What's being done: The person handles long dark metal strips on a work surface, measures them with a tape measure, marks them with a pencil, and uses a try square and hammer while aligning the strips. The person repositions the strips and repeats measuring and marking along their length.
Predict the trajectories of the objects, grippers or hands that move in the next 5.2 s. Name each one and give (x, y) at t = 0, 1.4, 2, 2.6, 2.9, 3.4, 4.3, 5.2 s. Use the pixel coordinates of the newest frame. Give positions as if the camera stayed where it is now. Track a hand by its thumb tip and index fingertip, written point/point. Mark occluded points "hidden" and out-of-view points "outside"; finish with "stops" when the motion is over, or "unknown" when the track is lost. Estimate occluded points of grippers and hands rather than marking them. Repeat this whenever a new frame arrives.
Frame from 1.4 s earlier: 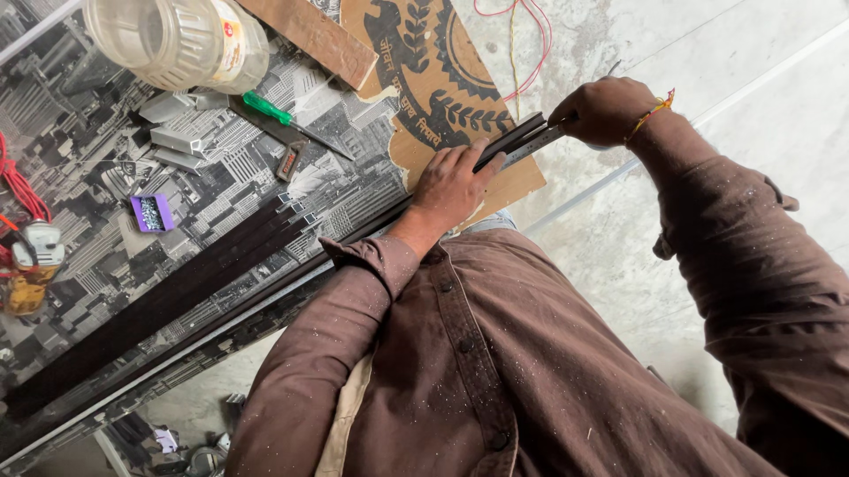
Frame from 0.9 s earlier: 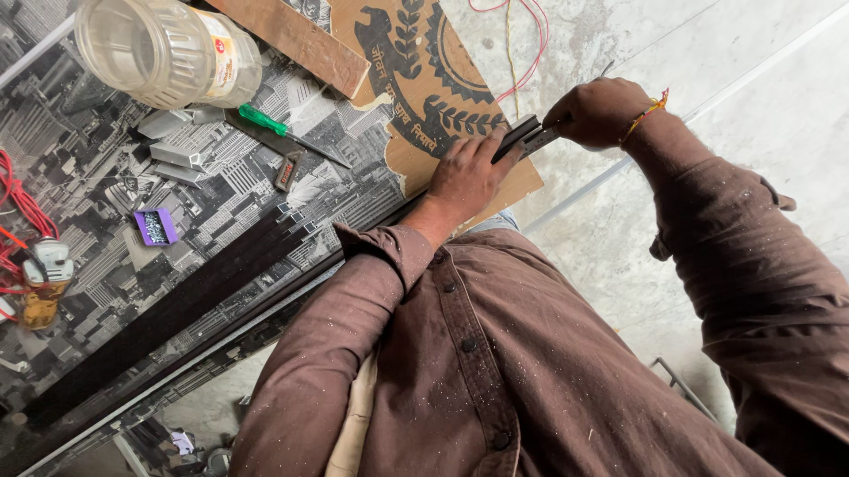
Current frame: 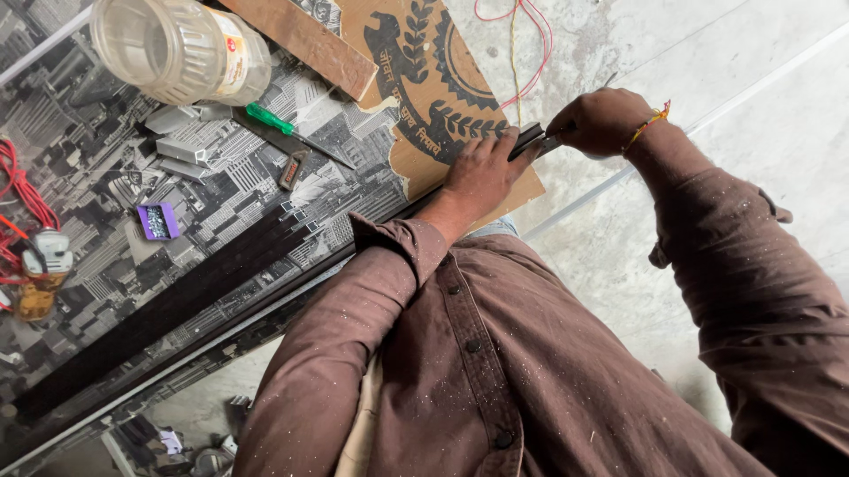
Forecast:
blue tape measure: (578, 133) (430, 200) (325, 394) (266, 402) (221, 423) (167, 456) (152, 426) (178, 413)
left hand: (504, 162)/(537, 141) (241, 362)/(191, 367) (102, 434)/(107, 429) (140, 424)/(145, 414) (80, 446)/(85, 437) (42, 459)/(48, 449) (39, 452)/(46, 443) (65, 444)/(71, 438)
right hand: (554, 140)/(549, 137) (394, 199)/(390, 191) (387, 285)/(405, 276) (274, 375)/(286, 377) (259, 368)/(266, 362) (207, 393)/(213, 385) (177, 375)/(187, 364) (166, 396)/(179, 378)

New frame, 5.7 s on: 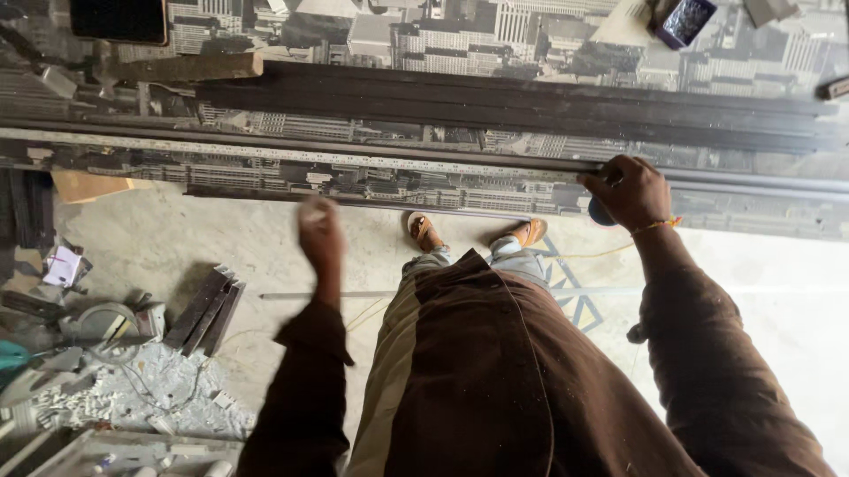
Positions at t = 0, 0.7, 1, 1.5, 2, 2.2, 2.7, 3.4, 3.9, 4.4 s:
blue tape measure: (601, 211) (620, 184) (616, 185) (598, 200) (498, 212) (403, 198) (167, 188) (45, 191) (14, 241) (48, 272)
left hand: (329, 204)/(323, 200) (577, 187)/(589, 156) (571, 185)/(588, 153) (577, 200)/(578, 165) (378, 313)/(338, 313) (369, 342)/(340, 343) (311, 360)/(310, 363) (210, 376)/(226, 375) (143, 299)/(161, 299) (180, 294)/(195, 295)
right hand: (581, 179)/(606, 176) (599, 155)/(626, 145) (602, 161)/(622, 152) (593, 166)/(598, 159) (465, 192)/(450, 182) (362, 182)/(358, 175) (123, 180)/(117, 173) (44, 224)/(60, 208) (18, 260)/(28, 250) (51, 293)/(51, 275)

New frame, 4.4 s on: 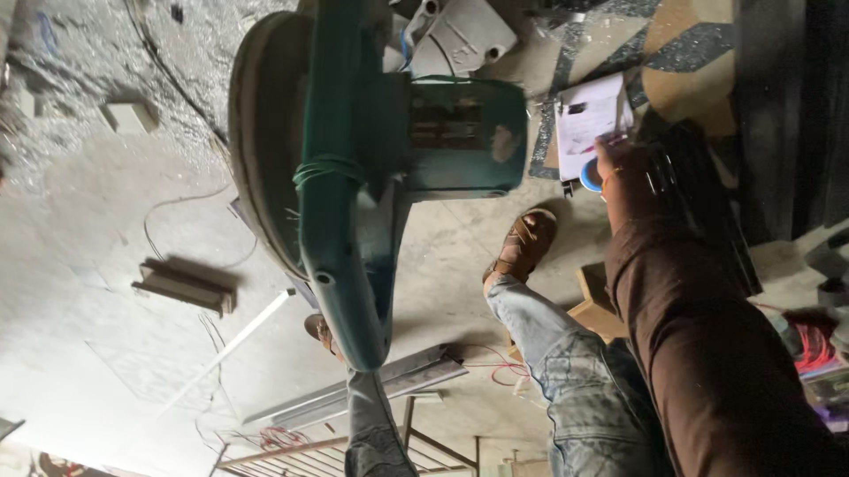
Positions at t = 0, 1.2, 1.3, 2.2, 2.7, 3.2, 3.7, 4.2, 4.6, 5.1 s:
blue tape measure: (593, 174) outside outside outside outside outside outside outside outside outside
pink pencil: (598, 143) outside outside outside outside outside outside outside outside outside
left hand: (355, 310)/(344, 303) outside outside outside outside outside outside outside outside outside
right hand: (578, 109)/(604, 129) outside outside outside outside outside outside outside outside outside

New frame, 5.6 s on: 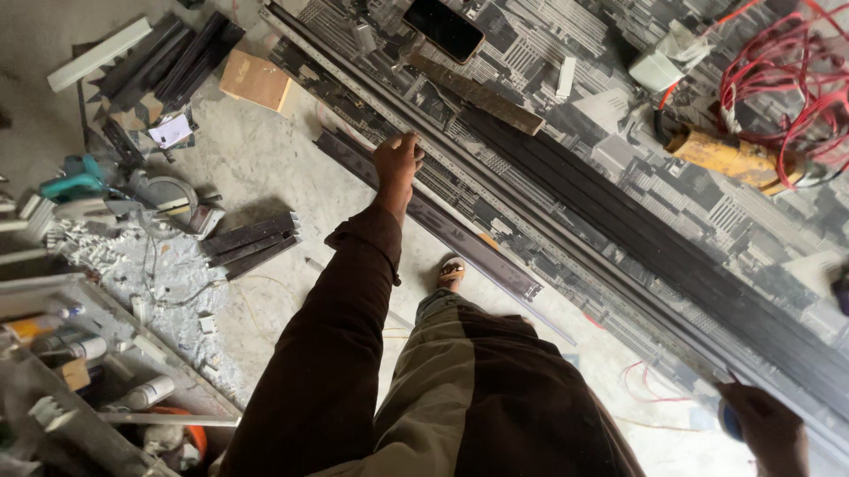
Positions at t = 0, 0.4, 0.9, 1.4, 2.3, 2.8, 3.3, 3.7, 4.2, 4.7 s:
blue tape measure: (731, 419) (716, 415) (746, 433) (738, 436) (736, 436) (741, 436) (758, 443) stops
pink pencil: (734, 378) (741, 382) (794, 404) (792, 404) (793, 404) (822, 406) (703, 350) (702, 352) stops
left hand: (413, 131)/(417, 135) (400, 143)/(399, 147) (542, 282)/(542, 268) (696, 401)/(741, 392) (701, 402)/(744, 394) (699, 399)/(735, 391) (695, 417)/(706, 396) (692, 415)/(702, 395) (693, 417)/(702, 401) (690, 420)/(696, 402)
right hand: (721, 383)/(722, 387) (705, 385)/(724, 387) (749, 406)/(769, 411) (746, 416)/(764, 415) (743, 415)/(766, 415) (811, 418)/(806, 412) (705, 346)/(695, 347) (699, 352)/(693, 350) stops

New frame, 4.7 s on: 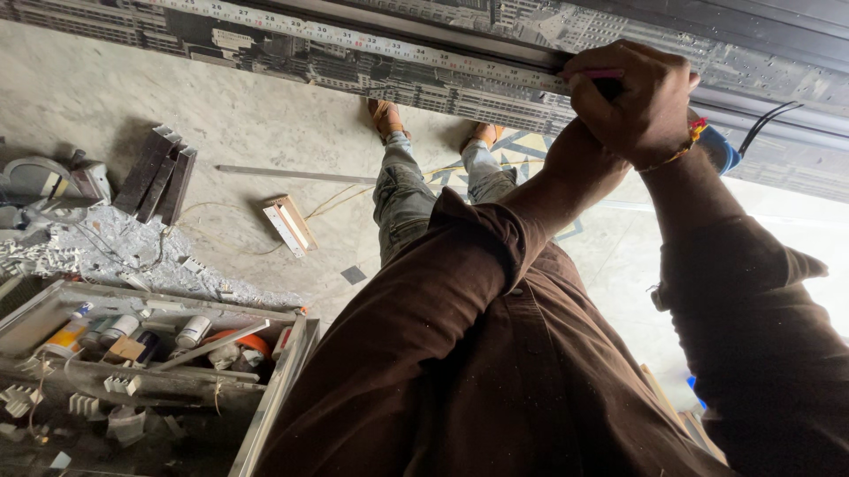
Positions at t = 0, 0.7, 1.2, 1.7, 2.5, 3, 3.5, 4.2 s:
blue tape measure: (716, 150) (716, 149) (697, 143) (677, 136) (591, 239) (557, 189) (330, 107) (436, 61)
pink pencil: (597, 74) (597, 75) (658, 86) (714, 97) hidden hidden hidden hidden
left hand: (624, 154)/(632, 127) (617, 157)/(623, 131) (631, 158)/(634, 137) (612, 125)/(672, 87) (271, 93)/(285, 94) (576, 207)/(577, 117) (314, 94)/(304, 65) (460, 62)/(455, 43)
right hand: (588, 74)/(577, 74) (584, 75)/(576, 77) (678, 58)/(655, 53) (677, 130)/(686, 114) (559, 210)/(554, 202) (582, 181)/(566, 158) outside outside

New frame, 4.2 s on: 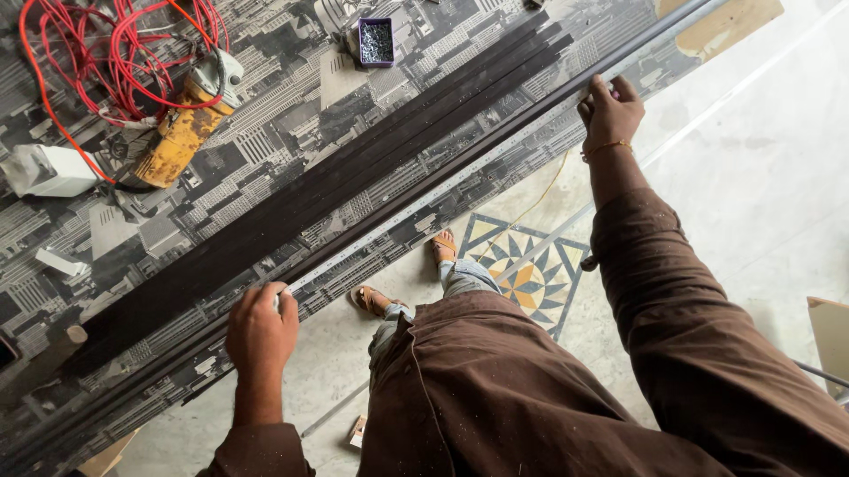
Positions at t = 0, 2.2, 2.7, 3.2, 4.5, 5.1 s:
blue tape measure: (272, 305) (277, 288) (281, 287) (280, 286) (401, 293) (326, 395)
pink pencil: hidden hidden hidden (420, 170) (588, 118) (344, 303)
left hand: (286, 294)/(282, 286) (294, 281)/(286, 275) (296, 283)/(287, 278) (294, 280)/(286, 278) (411, 285)/(408, 285) (341, 376)/(339, 377)

